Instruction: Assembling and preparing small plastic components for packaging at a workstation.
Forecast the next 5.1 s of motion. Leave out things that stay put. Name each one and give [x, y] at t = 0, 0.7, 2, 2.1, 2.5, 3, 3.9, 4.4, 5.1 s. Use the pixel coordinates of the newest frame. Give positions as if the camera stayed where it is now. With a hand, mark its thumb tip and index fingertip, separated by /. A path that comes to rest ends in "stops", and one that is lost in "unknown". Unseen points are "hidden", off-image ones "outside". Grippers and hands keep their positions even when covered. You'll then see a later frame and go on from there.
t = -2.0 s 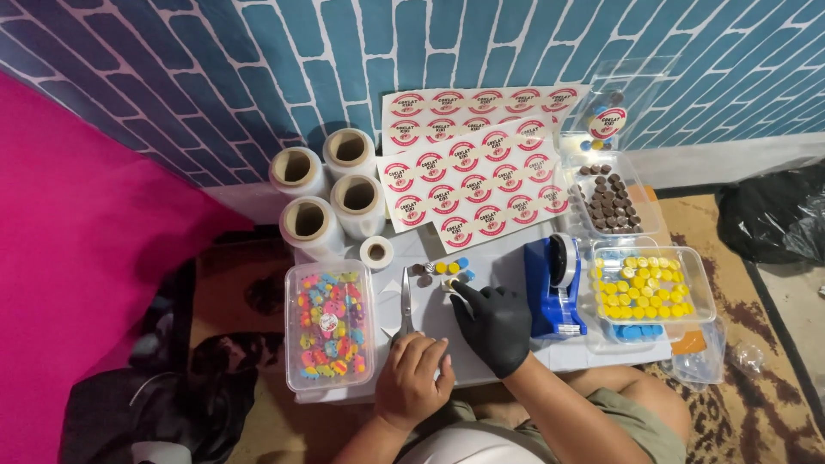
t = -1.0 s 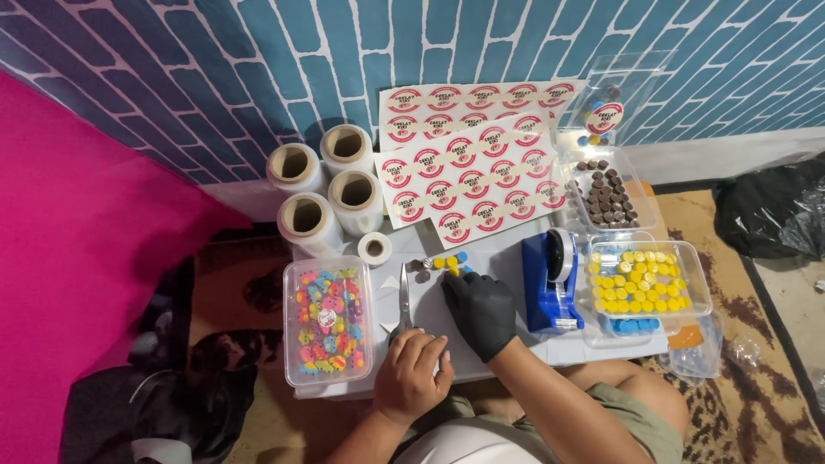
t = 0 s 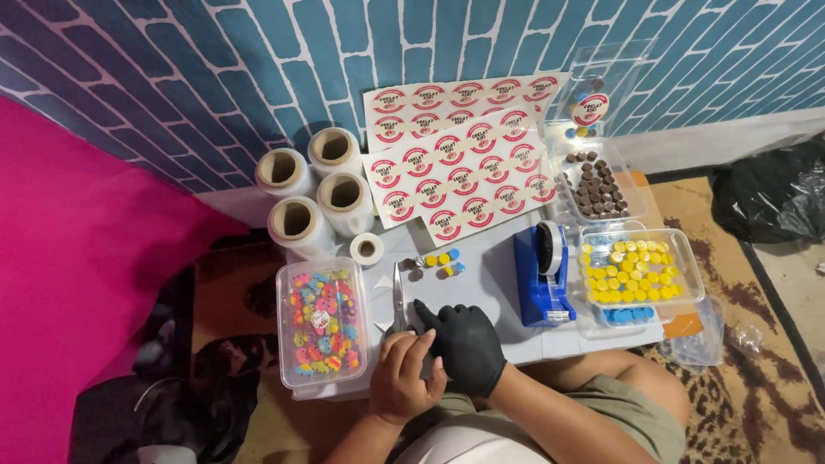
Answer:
clear tub of yellow pieces: [639, 268] [639, 268] [657, 278] [672, 268] [618, 180] [609, 180] stops
right hand: [437, 336]/[428, 309] [444, 287]/[433, 275] [650, 309]/[644, 301] [664, 305]/[659, 298] [605, 207]/[600, 199] [609, 212]/[601, 193] [598, 260]/[601, 263] [586, 294]/[585, 280] [476, 308]/[471, 284]

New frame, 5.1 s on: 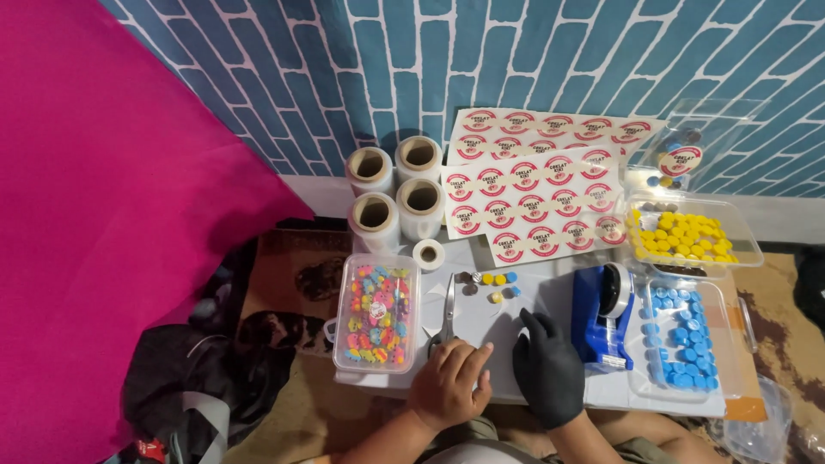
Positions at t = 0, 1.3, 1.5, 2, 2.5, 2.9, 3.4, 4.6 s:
roll of clear plastic film: [376, 223] [359, 225] [403, 269] [507, 357] [515, 385] [508, 384] [498, 390] [498, 381]
left hand: [485, 370]/[488, 345] [377, 251]/[359, 244] [414, 322]/[399, 311] [519, 425]/[527, 413] [509, 399]/[494, 336] [506, 396]/[499, 393] [512, 417]/[485, 337] [486, 349]/[487, 349]
right hand: [525, 336]/[525, 311] [521, 351]/[523, 341] [519, 356]/[521, 343] [522, 390]/[525, 334] [541, 436]/[523, 393] [544, 429]/[530, 400] [553, 429]/[541, 409] [508, 395]/[500, 390]

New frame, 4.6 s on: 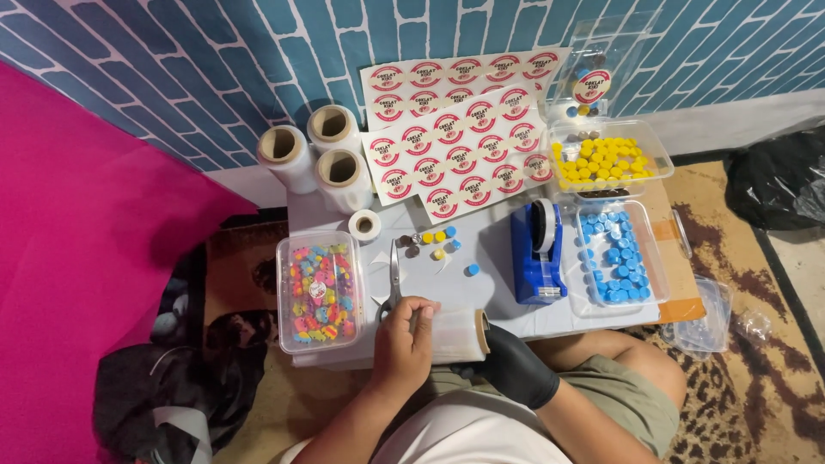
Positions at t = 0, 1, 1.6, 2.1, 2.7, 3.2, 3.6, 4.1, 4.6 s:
left hand: [427, 309]/[432, 308] [448, 321]/[451, 316] [447, 318]/[449, 315] [447, 311]/[450, 308] [441, 303]/[445, 304] [439, 307]/[444, 302] [438, 306]/[442, 304] [420, 294]/[440, 297] [423, 313]/[418, 275]
right hand: [463, 347]/[456, 344] [453, 331]/[432, 286] [476, 309]/[458, 293] [464, 363]/[471, 271] [457, 368]/[476, 271] [459, 356]/[474, 271] [473, 309]/[473, 274] [476, 300]/[477, 272] [478, 291]/[484, 274]

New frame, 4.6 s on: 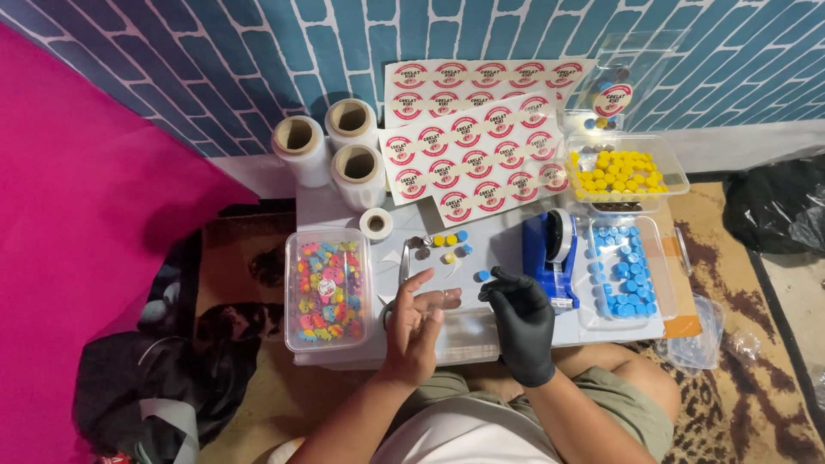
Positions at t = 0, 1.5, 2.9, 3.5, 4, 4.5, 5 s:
black-handled scissors: [404, 273] [393, 289] [445, 237] [547, 392] [540, 423] [534, 449] [585, 335]
left hand: [439, 313]/[434, 273] [455, 324]/[463, 307] [464, 328]/[467, 306] [469, 322]/[465, 281] [473, 321]/[470, 280] [471, 319]/[468, 279] [472, 324]/[469, 285]
right hand: [491, 293]/[498, 277] [407, 264]/[400, 264] [468, 245]/[446, 200] [540, 392]/[540, 353] unknown

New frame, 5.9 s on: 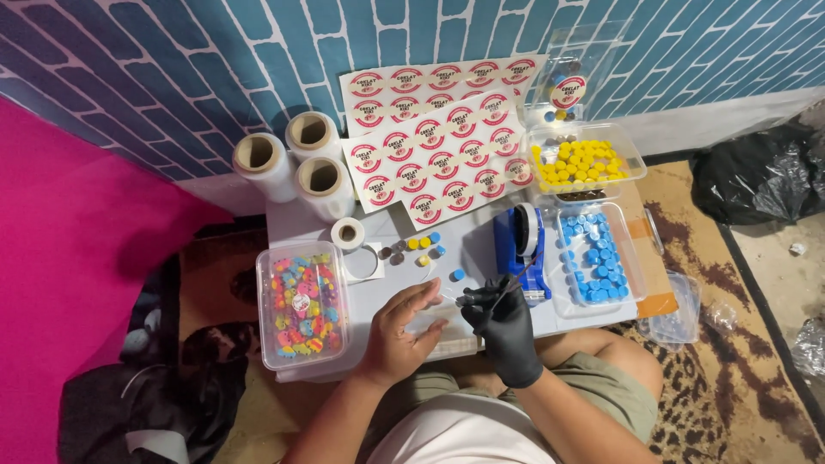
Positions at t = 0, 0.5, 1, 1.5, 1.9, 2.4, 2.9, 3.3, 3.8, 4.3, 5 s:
black-handled scissors: [500, 296] [513, 274] [506, 293] [492, 298] [485, 307] [482, 304] [494, 290] [501, 282] [498, 275] [501, 263] [525, 265]
left hand: [444, 321]/[437, 284] [442, 317]/[434, 280] [441, 317]/[433, 278] [441, 315]/[433, 281] [433, 309]/[432, 287] [426, 308]/[409, 275] [451, 321]/[404, 265] [448, 316]/[402, 269] [450, 317]/[450, 298] [449, 315]/[449, 289] [436, 305]/[438, 280]
right hand: [466, 308]/[481, 289] [469, 287]/[477, 271] [480, 294]/[493, 269] [458, 317]/[480, 298] [455, 317]/[479, 303] [452, 309]/[480, 298] [457, 297]/[483, 285] [460, 292]/[483, 279] [460, 290]/[484, 277] [469, 290]/[493, 272] [550, 299]/[548, 256]

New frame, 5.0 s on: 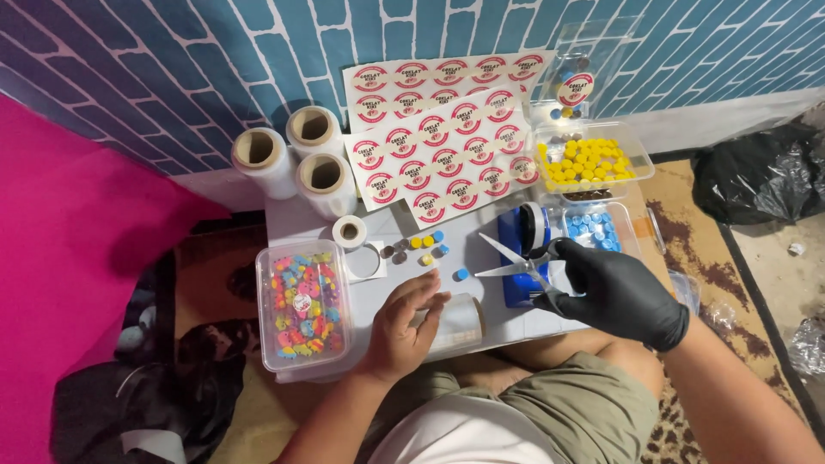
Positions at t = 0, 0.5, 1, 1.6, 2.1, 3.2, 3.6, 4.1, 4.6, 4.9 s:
black-handled scissors: [528, 267] [538, 295] [521, 286] [506, 290] [501, 287] [495, 291] [491, 292] [495, 288] [483, 291] [490, 289]
right hand: [554, 301]/[552, 258] [571, 320]/[563, 281] [553, 312]/[556, 276] [536, 317]/[554, 284] [529, 312]/[548, 288] [529, 307]/[545, 288] [525, 306]/[540, 288] [523, 300]/[544, 284] [511, 305]/[528, 288] [511, 303]/[525, 289]

